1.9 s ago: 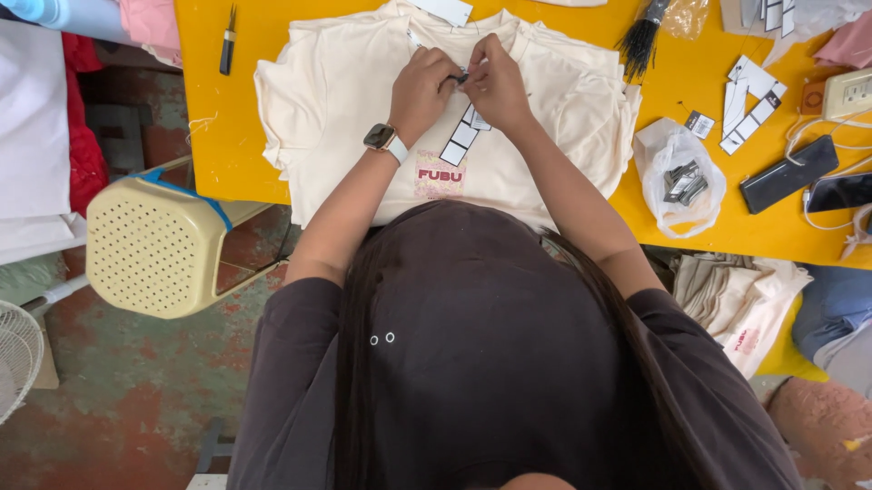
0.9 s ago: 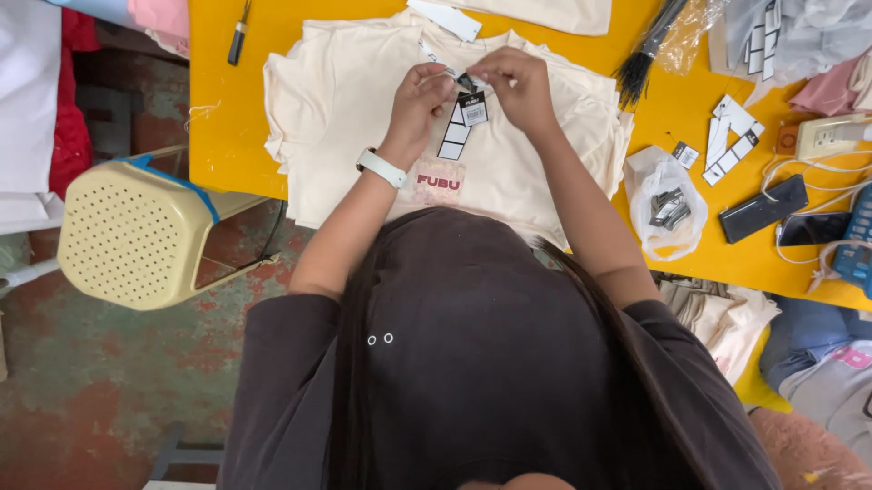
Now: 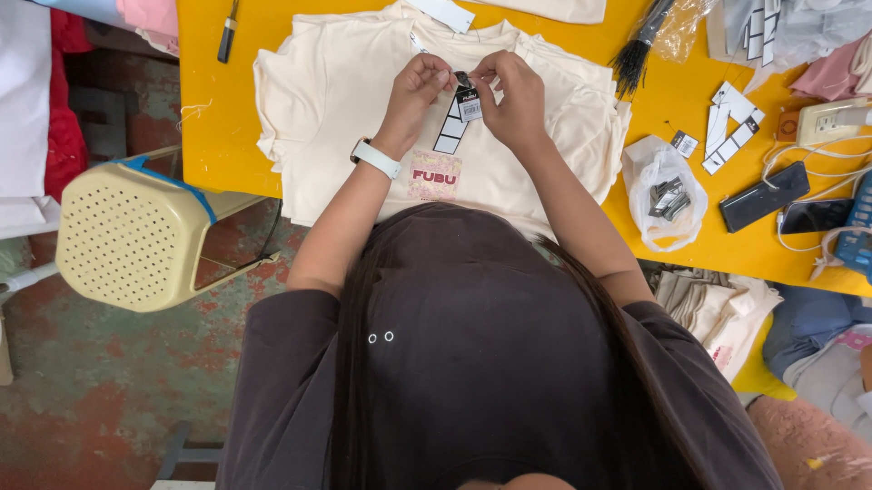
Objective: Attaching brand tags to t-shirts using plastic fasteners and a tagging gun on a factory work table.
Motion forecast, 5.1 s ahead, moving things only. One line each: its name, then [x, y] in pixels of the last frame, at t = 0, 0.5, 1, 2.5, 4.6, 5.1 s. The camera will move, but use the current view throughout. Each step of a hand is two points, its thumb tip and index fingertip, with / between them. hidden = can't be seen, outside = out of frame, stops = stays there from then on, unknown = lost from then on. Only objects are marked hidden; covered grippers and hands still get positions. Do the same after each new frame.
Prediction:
cream FUBU t-shirt: [439, 133] [439, 133] [439, 133] [449, 169] [531, 3] outside
white strip and black hang tag set: [459, 116] [460, 116] [460, 115] [462, 163] hidden hidden
left hand: [448, 74]/[447, 73] [461, 76]/[455, 69] [456, 77]/[454, 70] [294, 226]/[297, 224] outside [404, 188]/[404, 172]
right hand: [476, 76]/[481, 75] [479, 75]/[483, 74] [481, 74]/[479, 72] [441, 287]/[438, 245] unknown

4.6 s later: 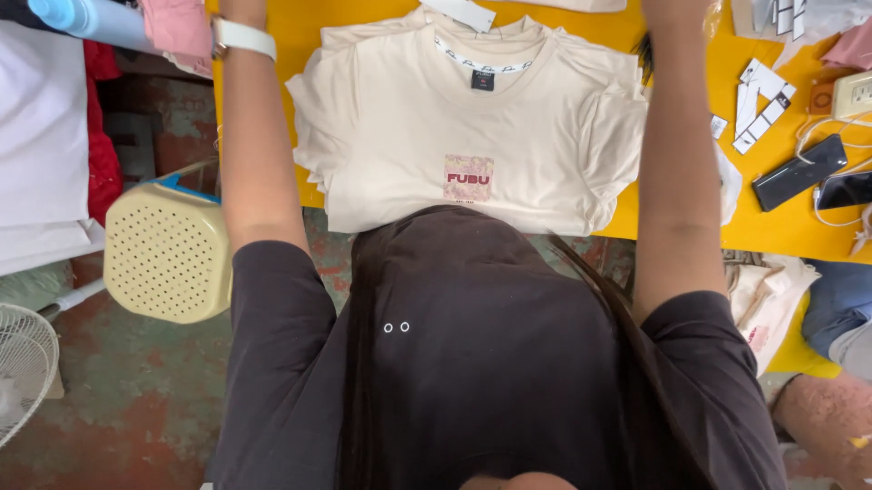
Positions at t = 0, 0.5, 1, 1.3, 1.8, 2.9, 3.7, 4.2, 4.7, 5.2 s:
cream FUBU t-shirt: [545, 4] outside outside stops
black barcode hang tag: [717, 127] [717, 127] [717, 127] [717, 127] [717, 127] [717, 127] [809, 129] [813, 175] [738, 187] [740, 34]
large plastic bag of white strip tags: [790, 19] hidden hidden hidden hidden hidden hidden hidden hidden outside
left hand: [341, 13]/outside [428, 194]/[426, 178] [455, 184]/[445, 178] [570, 199]/[562, 191] [705, 135]/[701, 140] [684, 118]/[706, 94] [788, 109]/[798, 100] [801, 159]/[822, 145] [718, 201]/[720, 167] [734, 40]/[718, 54]

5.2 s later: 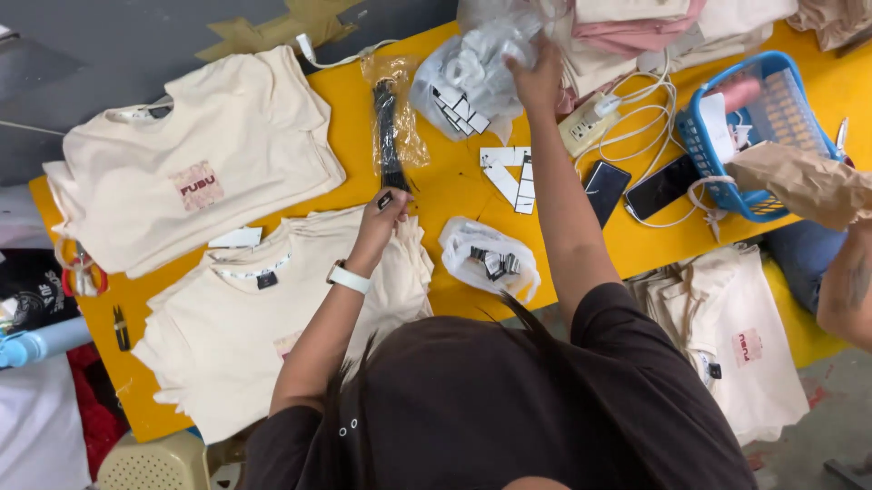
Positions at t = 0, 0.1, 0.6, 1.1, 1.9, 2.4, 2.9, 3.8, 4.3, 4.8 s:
black barcode hang tag: [384, 200] [395, 189] [410, 102] outside [457, 12] [446, 13] [432, 53] [384, 130] [367, 158] [371, 173]
translucent plastic bag of white labels: hidden hidden hidden outside outside [518, 11] [525, 55] [440, 173] [409, 173] [402, 172]
large plastic bag of white strip tags: [470, 82] [467, 86] [467, 74] [482, 104] stops
left hand: [404, 193]/[408, 201] [414, 184]/[414, 191] [476, 92]/[474, 91] outside [476, 7]/outside [459, 6]/outside [421, 18]/[472, 42] unknown
right hand: [505, 53]/[538, 31] [489, 77]/[516, 60] [493, 78]/[498, 66] [529, 29]/[523, 13] [503, 25]/outside outside [623, 4]/outside [473, 155]/[473, 141] [457, 184]/[437, 165] [435, 204]/[449, 185]

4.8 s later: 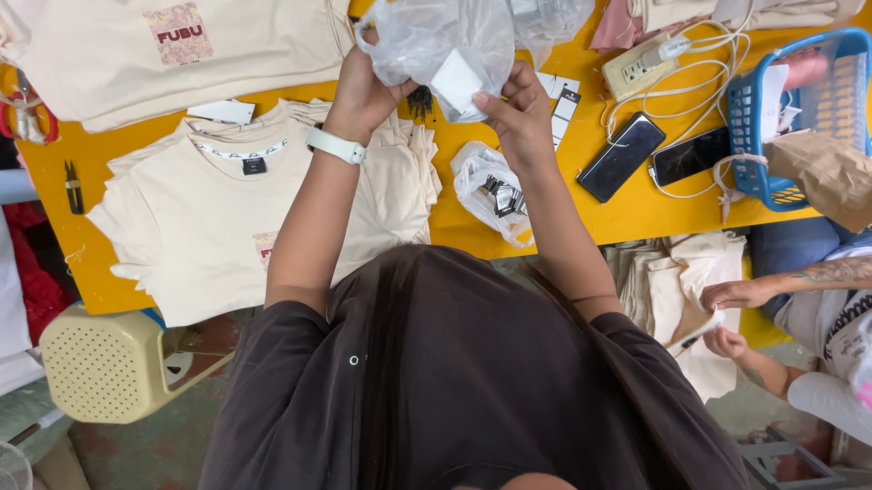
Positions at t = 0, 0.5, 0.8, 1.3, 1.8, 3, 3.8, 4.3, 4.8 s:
black barcode hang tag: [402, 47] [409, 66] [414, 81] [416, 91] [397, 75] hidden [410, 77] [399, 89] [504, 112]
translucent plastic bag of white labels: [443, 52] [519, 46] [483, 42] [463, 43] [454, 54] [469, 51] [446, 75] stops
small knotted plastic bag of labels: hidden hidden hidden hidden hidden hidden outside outside [564, 117]
left hand: [382, 25]/[395, 22] [450, 91]/[450, 51] [444, 83]/[464, 82] [446, 93]/[458, 77] [421, 77]/[438, 71] [455, 88]/[436, 68] [433, 78]/[411, 76] [430, 74]/[419, 74] [543, 111]/[502, 115]
right hand: [476, 98]/[496, 79] [454, 110]/[465, 92] [481, 97]/[492, 54] [465, 109]/[475, 105] [465, 113]/[481, 71] outside outside outside [551, 124]/[586, 94]

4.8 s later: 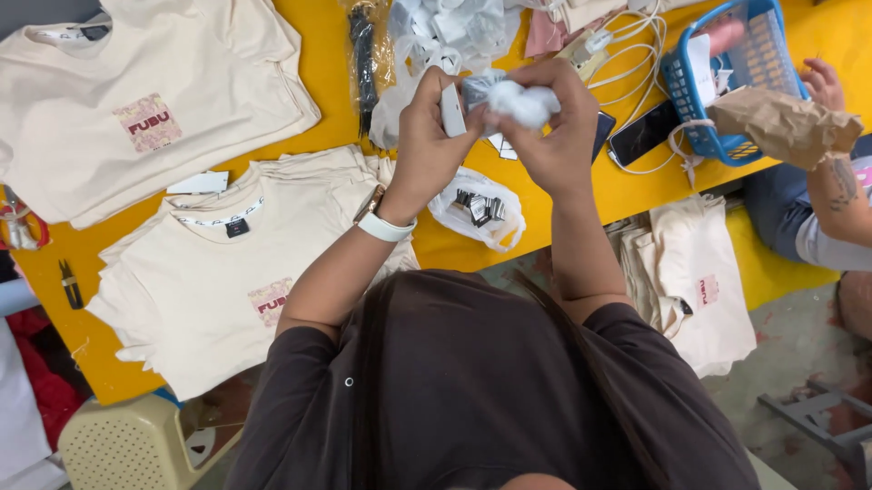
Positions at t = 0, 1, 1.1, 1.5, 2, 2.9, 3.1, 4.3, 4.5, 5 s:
black barcode hang tag: [452, 110] [446, 131] [435, 118] [414, 135] [407, 152] [432, 93] [412, 107] [338, 160] [318, 212] [236, 251]
small knotted plastic bag of labels: [507, 102] [497, 117] [491, 114] [440, 145] [415, 145] hidden hidden hidden hidden hidden
translucent plastic bag of hang tags: hidden hidden hidden hidden outside [498, 75] [498, 82] [434, 117] [398, 184] [345, 265]
left hand: [487, 102]/[452, 113] [480, 119]/[448, 129] [465, 113]/[443, 118] [430, 137]/[420, 130] [391, 162]/[409, 145] [469, 80]/[467, 59] [446, 89]/[434, 38] [373, 157]/[366, 147] [339, 196]/[335, 162] [279, 284]/[279, 263]
right hand: [496, 110]/[521, 78] [499, 111]/[519, 121] [486, 119]/[496, 102] outside outside [533, 83]/[547, 21] [504, 104]/[538, 45] [523, 86]/[515, 76] [420, 158]/[397, 156] [351, 250]/[357, 229]

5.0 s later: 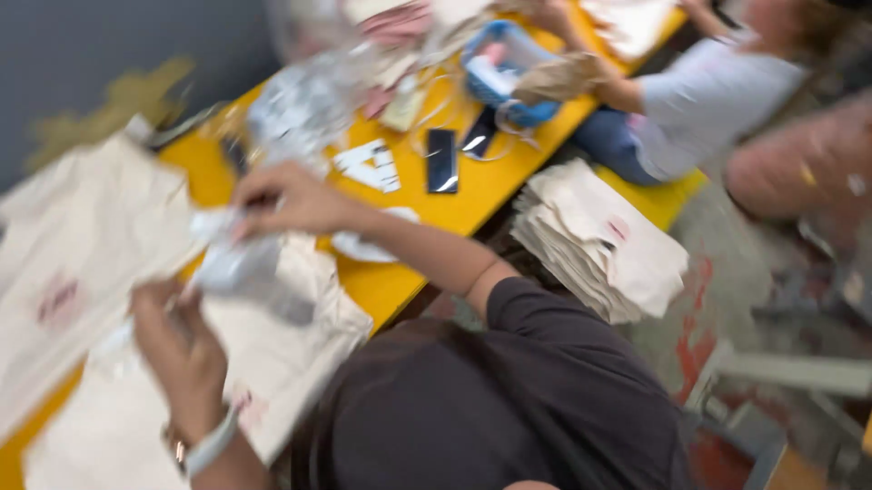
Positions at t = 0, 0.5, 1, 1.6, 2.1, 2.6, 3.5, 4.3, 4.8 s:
black barcode hang tag: [150, 322] [57, 397] [165, 396] [203, 386] hidden hidden hidden hidden hidden
translucent plastic bag of hang tags: [238, 259] [186, 334] [186, 366] [238, 352] [194, 406] [231, 410] [207, 344] [355, 313] [366, 303]
left hand: [183, 299]/[184, 292] [107, 359]/[91, 367] [171, 375]/[186, 366] [212, 378]/[220, 355] [113, 447]/[128, 415] [206, 401]/[213, 404] [231, 376]/[149, 323] [286, 369]/[219, 308] [388, 367]/[380, 290]
right hand: [236, 240]/[236, 225] [193, 277]/[214, 280] [181, 369]/[147, 363] [226, 342]/[214, 305] [192, 391]/[197, 384] [239, 387]/[259, 415] [263, 291]/[226, 306] [298, 326]/[300, 240] [338, 349]/[357, 292]

